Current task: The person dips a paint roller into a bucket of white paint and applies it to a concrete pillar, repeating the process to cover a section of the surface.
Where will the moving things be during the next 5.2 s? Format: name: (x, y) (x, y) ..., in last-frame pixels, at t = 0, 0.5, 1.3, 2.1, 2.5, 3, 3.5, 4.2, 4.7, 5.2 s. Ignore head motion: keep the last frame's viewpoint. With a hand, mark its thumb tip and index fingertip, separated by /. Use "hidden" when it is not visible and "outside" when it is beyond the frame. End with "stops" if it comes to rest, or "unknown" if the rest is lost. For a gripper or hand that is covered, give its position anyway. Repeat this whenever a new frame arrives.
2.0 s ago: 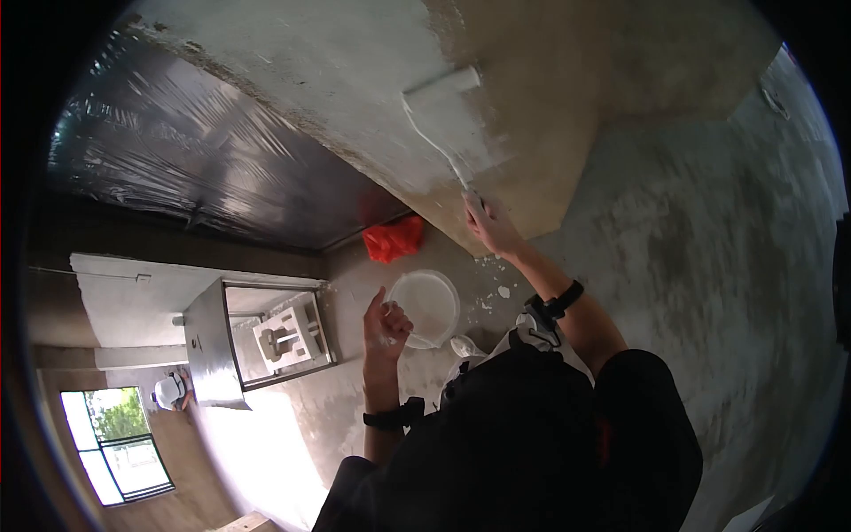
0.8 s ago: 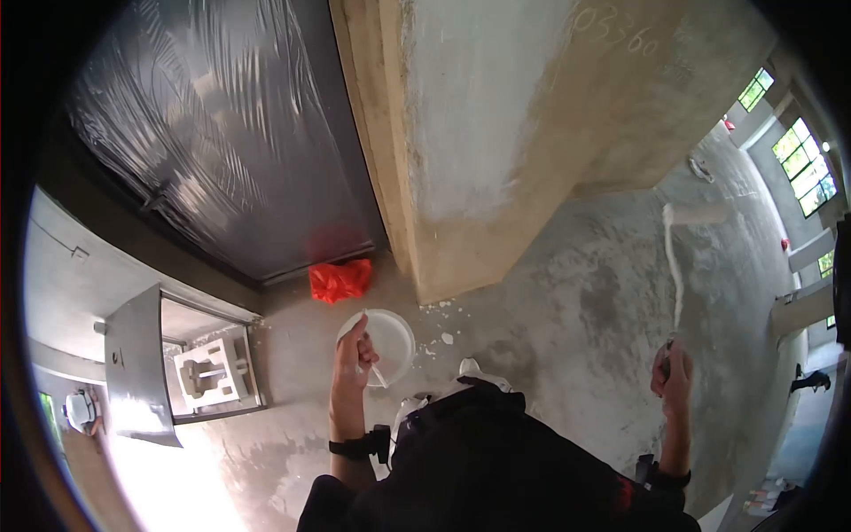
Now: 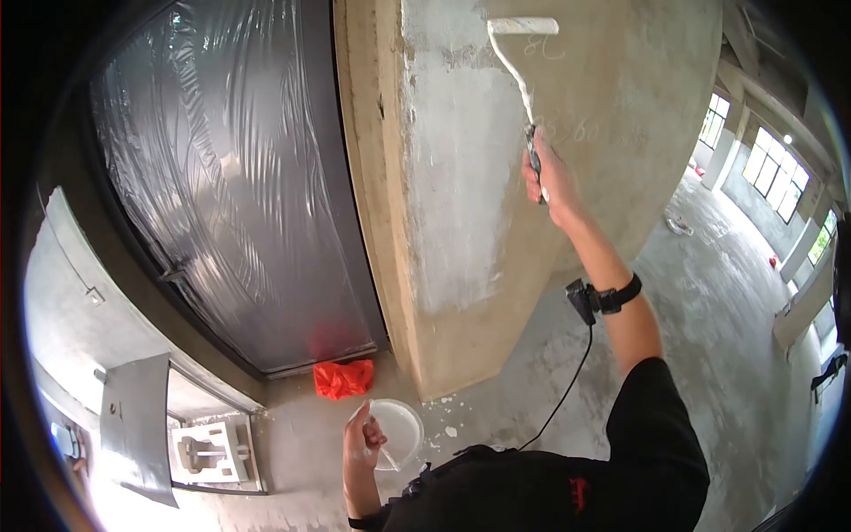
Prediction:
small paint roller: (519, 82) (482, 129) (475, 27) (457, 129) (452, 231) (452, 84) outside (443, 142) (446, 276) (472, 260)
right hand: (540, 132)/(531, 165) (501, 179)/(489, 210) (493, 68)/(484, 105) (479, 179)/(467, 217) (473, 277)/(466, 308) (475, 134)/(463, 173) (462, 1)/(447, 37) (464, 188)/(454, 225) (464, 317)/(460, 342) (466, 314)/(473, 331)

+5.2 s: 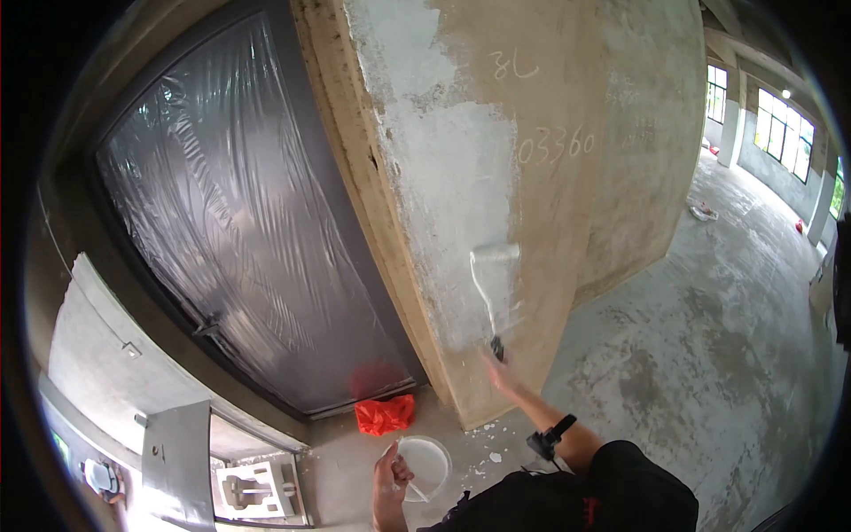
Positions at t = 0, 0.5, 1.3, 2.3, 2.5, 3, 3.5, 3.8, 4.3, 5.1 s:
small paint roller: (484, 295) (469, 141) (454, 105) (504, 379) (496, 408) (462, 458) (444, 462) stops
white paint bucket: (419, 468) (414, 467) (413, 467) (427, 454) (425, 452) (431, 452) (427, 453) stops
left hand: (392, 444)/(395, 461) (387, 444)/(390, 460) (386, 443)/(391, 461) (400, 432)/(401, 449) (405, 430)/(404, 449) (415, 431)/(412, 447) (418, 433)/(411, 451) (415, 433)/(410, 452) (404, 435)/(402, 451) (406, 434)/(403, 452)
right hand: (483, 349)/(492, 364) (480, 221)/(492, 230) (464, 185)/(471, 196) (523, 414)/(529, 415) (524, 431)/(537, 436) (505, 454)/(518, 444) (472, 458)/(486, 450) (469, 460)/(482, 448) (479, 452)/(490, 446) (482, 455)/(489, 449)

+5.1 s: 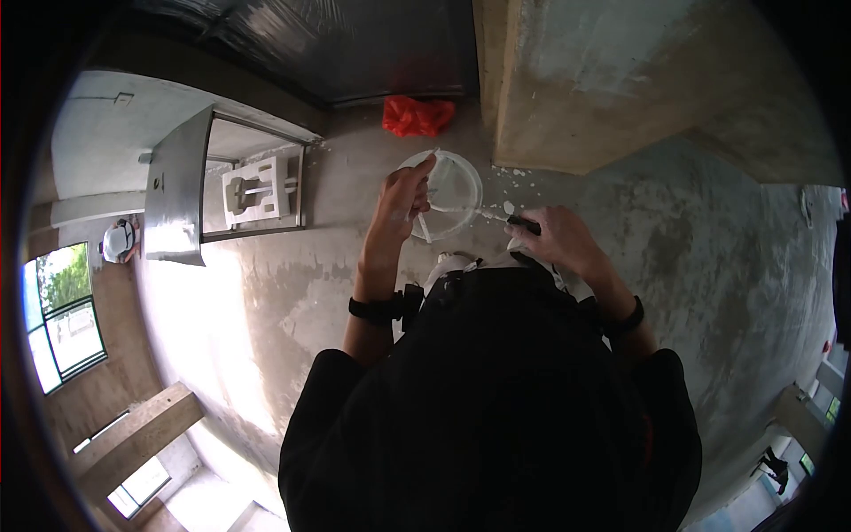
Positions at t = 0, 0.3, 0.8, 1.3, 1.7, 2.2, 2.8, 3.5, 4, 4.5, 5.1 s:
small paint roller: (464, 209) (466, 211) (499, 206) (555, 115) (621, 16) outside (573, 34) (551, 85) outside hidden hidden
white paint bucket: (440, 194) (439, 195) (436, 197) (438, 198) (429, 204) (413, 200) (409, 196) (411, 197) (411, 212) (402, 217) (388, 223)
left hand: (430, 158)/(416, 182) (428, 162)/(417, 181) (424, 159)/(408, 182) (426, 164)/(411, 185) (418, 170)/(409, 192) (403, 167)/(394, 190) (398, 158)/(389, 180) (398, 161)/(388, 183) (400, 174)/(393, 195) (390, 181)/(381, 204) (375, 189)/(367, 211)
right hand: (514, 230)/(524, 225) (520, 233)/(527, 227) (554, 237)/(559, 231) (585, 173)/(588, 173) (631, 91)/(631, 94) (611, 15)/(595, 44) (574, 92)/(560, 122) (552, 132)/(540, 155) (590, 57)/(575, 94) outside unknown

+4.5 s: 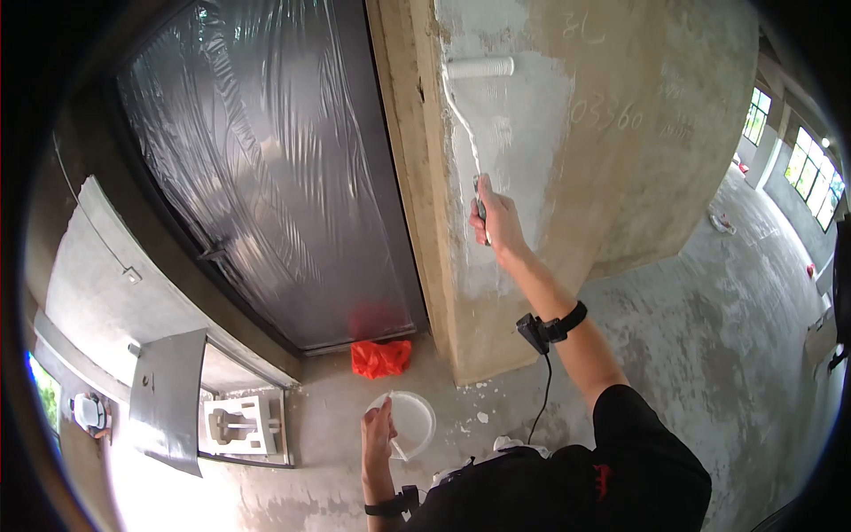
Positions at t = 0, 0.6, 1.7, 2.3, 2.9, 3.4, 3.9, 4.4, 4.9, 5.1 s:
small paint roller: (467, 128) (453, 20) (474, 127) (484, 264) (491, 320) (488, 266) (485, 166) (471, 58) (467, 49) (468, 88)
white paint bucket: (402, 424) (391, 431) (381, 425) (386, 421) (400, 419) (407, 418) (408, 416) (409, 418) (401, 421) (401, 420)
right hand: (485, 177)/(480, 215) (471, 62)/(468, 102) (496, 176)/(493, 216) (498, 301)/(497, 328) (503, 350)/(506, 372) (499, 304)/(497, 326) (503, 213)/(499, 246) (488, 104)/(483, 145) (485, 94)/(480, 136) (485, 136)/(482, 175)

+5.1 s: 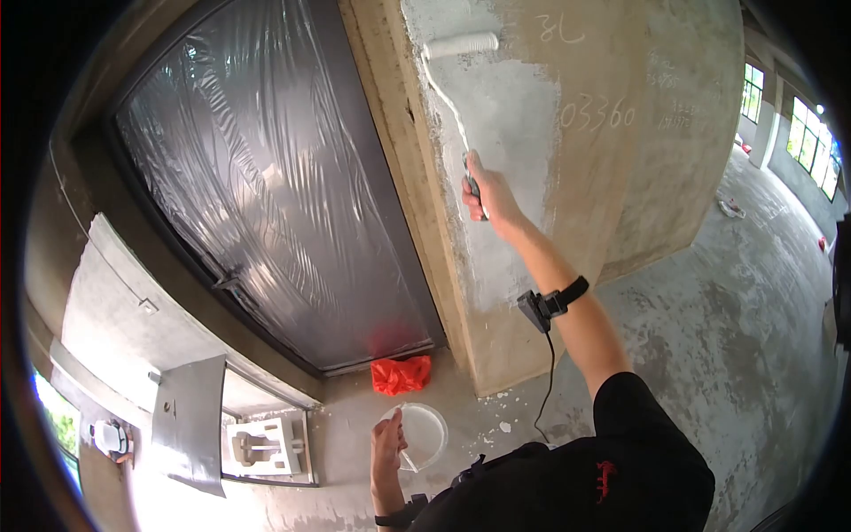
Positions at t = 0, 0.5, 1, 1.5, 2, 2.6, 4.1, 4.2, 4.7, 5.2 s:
small paint roller: (451, 106) (474, 199) (493, 286) (510, 341) (504, 317) (470, 191) (472, 289) (474, 301) (465, 260) (438, 199)
white paint bucket: (416, 436) (420, 435) (423, 437) (429, 439) (434, 438) (431, 439) (415, 446) (413, 447) stops
left hand: (397, 411)/(397, 428) (402, 412)/(400, 429) (405, 414)/(402, 430) (411, 416)/(406, 434) (417, 416)/(411, 434) (414, 418)/(412, 436) (404, 426)/(403, 442) (402, 427)/(401, 443) (396, 427)/(394, 442) (394, 428)/(394, 445)
right hand: (472, 153)/(474, 192) (494, 242)/(497, 273) (508, 320)/(512, 341) (523, 362)/(528, 385) (518, 349)/(523, 370) (492, 235)/(495, 270) (487, 324)/(492, 348) (488, 333)/(492, 357) (478, 300)/(481, 325) (456, 242)/(459, 275)

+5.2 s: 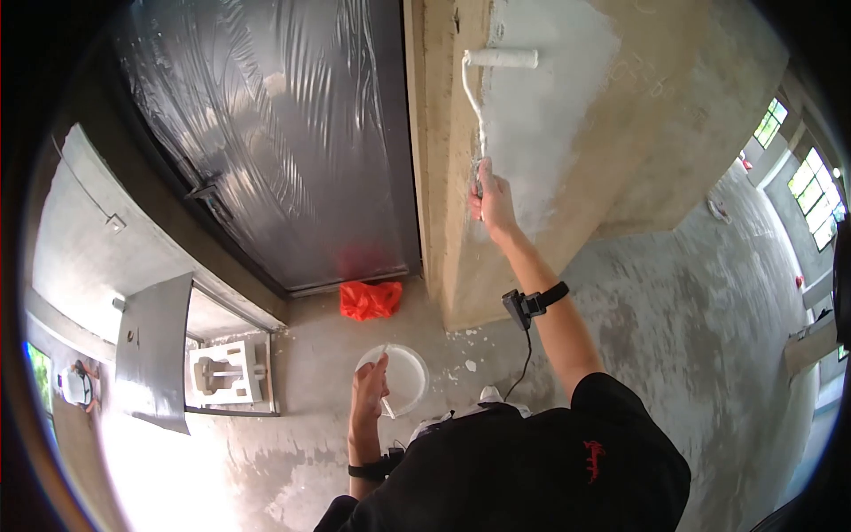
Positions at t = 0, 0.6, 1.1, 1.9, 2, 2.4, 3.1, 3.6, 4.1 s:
small paint roller: (477, 112) outside (490, 55) (474, 249) (473, 264) (463, 293) (481, 236) (475, 139) (481, 154)
white paint bucket: (395, 379) (376, 395) (364, 391) (389, 381) (391, 380) (399, 379) (391, 382) (394, 381) (386, 385)
left hand: (382, 356)/(381, 375) (362, 370)/(358, 388) (351, 368)/(349, 385) (372, 362)/(367, 378) (374, 361)/(368, 378) (378, 363)/(371, 380) (376, 366)/(375, 383) (377, 363)/(378, 380) (372, 368)/(369, 386)
right hand: (488, 159)/(482, 194) (506, 40)/(496, 81) (507, 106)/(496, 147) (484, 285)/(485, 311) (482, 295)/(483, 321) (472, 316)/(474, 339) (491, 271)/(493, 296) (487, 146)/(481, 183) (493, 200)/(491, 233)

